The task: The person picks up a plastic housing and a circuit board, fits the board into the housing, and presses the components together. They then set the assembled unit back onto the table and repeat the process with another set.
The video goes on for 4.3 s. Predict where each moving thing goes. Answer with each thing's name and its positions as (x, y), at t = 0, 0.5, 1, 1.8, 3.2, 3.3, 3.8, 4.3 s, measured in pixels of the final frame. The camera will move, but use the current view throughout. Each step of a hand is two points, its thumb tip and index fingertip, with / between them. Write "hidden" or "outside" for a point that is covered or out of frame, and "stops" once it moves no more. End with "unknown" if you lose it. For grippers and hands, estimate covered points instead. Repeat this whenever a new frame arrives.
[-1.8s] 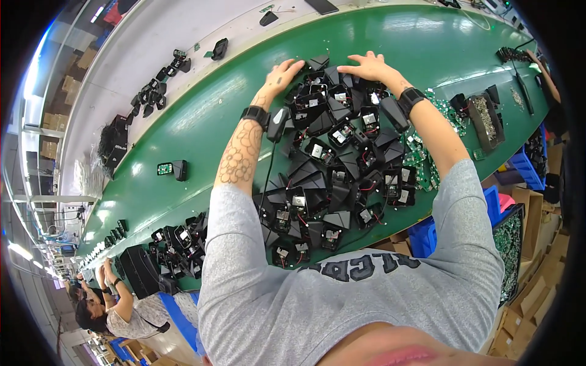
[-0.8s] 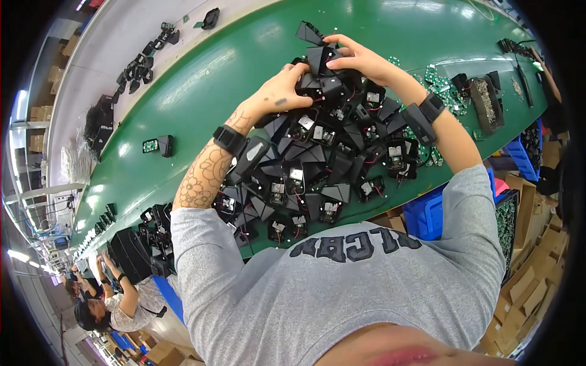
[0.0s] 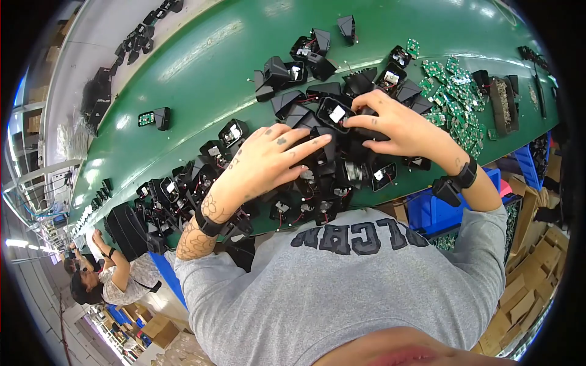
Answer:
pile of black plastic housings: (325, 146) (321, 144) (319, 148) (321, 149) (294, 173) stops
black plastic housing: hidden hidden hidden (277, 42) (231, 204) (241, 225) (252, 222) (258, 214)
green circuit board: (413, 47) (413, 47) (413, 47) (413, 47) (413, 47) (405, 47) (425, 55) (403, 53)
left hand: (302, 169)/(325, 140) (313, 80)/(287, 37) (312, 61)/(296, 31) (326, 180)/(338, 130) (254, 215)/(220, 176) (261, 235)/(234, 195) (274, 226)/(255, 197) (273, 233)/(248, 186)
right hand: (372, 145)/(351, 122) (324, 38)/(331, 20) (298, 39)/(308, 35) (341, 154)/(327, 107) (402, 45)/(412, 44) (401, 44)/(408, 40) (422, 50)/(409, 33) (387, 48)/(391, 43)

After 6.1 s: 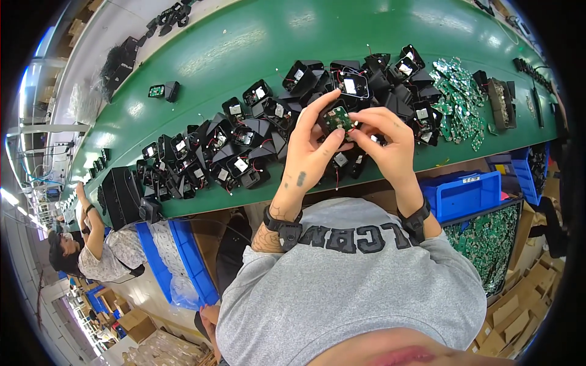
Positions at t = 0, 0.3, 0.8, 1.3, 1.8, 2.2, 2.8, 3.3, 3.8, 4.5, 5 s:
black plastic housing: (334, 120) (335, 118) (319, 117) (322, 120) (329, 125) (325, 124) (332, 126) (340, 121) (345, 129) (297, 62) (217, 69)
green circuit board: (339, 120) (339, 118) (340, 121) (344, 119) (349, 123) (343, 120) (346, 127) (342, 125) (346, 132) (295, 57) (217, 69)
left hand: (344, 133)/(337, 93) (345, 131)/(339, 96) (336, 128)/(328, 96) (337, 130)/(330, 98) (343, 137)/(341, 105) (342, 136)/(324, 98) (339, 132)/(334, 98) (345, 138)/(328, 90) (345, 145)/(328, 95) (298, 78)/(299, 46) (231, 42)/(222, 30)
right hand: (356, 136)/(354, 116) (357, 134)/(358, 124) (348, 129)/(351, 122) (346, 129)/(342, 124) (349, 131)/(343, 126) (342, 129)/(343, 107) (358, 128)/(354, 122) (353, 135)/(359, 123) (357, 130)/(349, 105) (399, 107)/(398, 91) (438, 109)/(441, 109)

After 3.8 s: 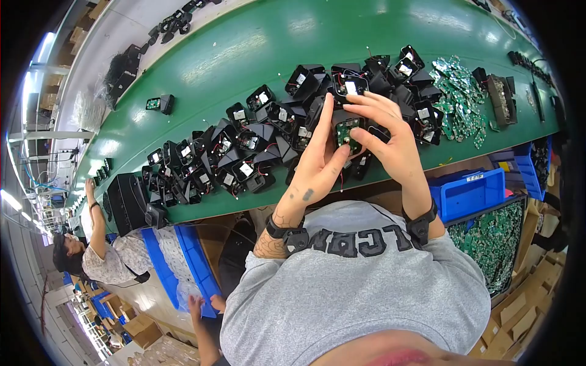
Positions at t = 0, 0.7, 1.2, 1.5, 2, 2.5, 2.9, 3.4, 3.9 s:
black plastic housing: (347, 131) (299, 66) (221, 75) stops
green circuit board: (348, 134) (296, 62) (220, 75) stops
black plastic housing: hidden hidden (437, 108) (382, 135) (362, 132) (355, 121) (355, 126) (352, 131) (343, 128)
green circuit board: hidden hidden hidden hidden (471, 133) (407, 150) (377, 139) (367, 136) (357, 126)
left hand: (348, 147)/(329, 98) (300, 83)/(300, 51) (233, 48)/(225, 36) (378, 142)/(371, 98) (354, 138)/(356, 105) (361, 137)/(349, 99) (365, 144)/(346, 101) (367, 154)/(348, 101) (362, 143)/(340, 99)
right hand: (359, 132)/(351, 107) (400, 107)/(398, 92) (439, 109)/(442, 109) (393, 126)/(398, 121) (464, 125)/(471, 129) (418, 131)/(415, 119) (383, 121)/(377, 110) (373, 125)/(371, 113) (361, 132)/(363, 121)

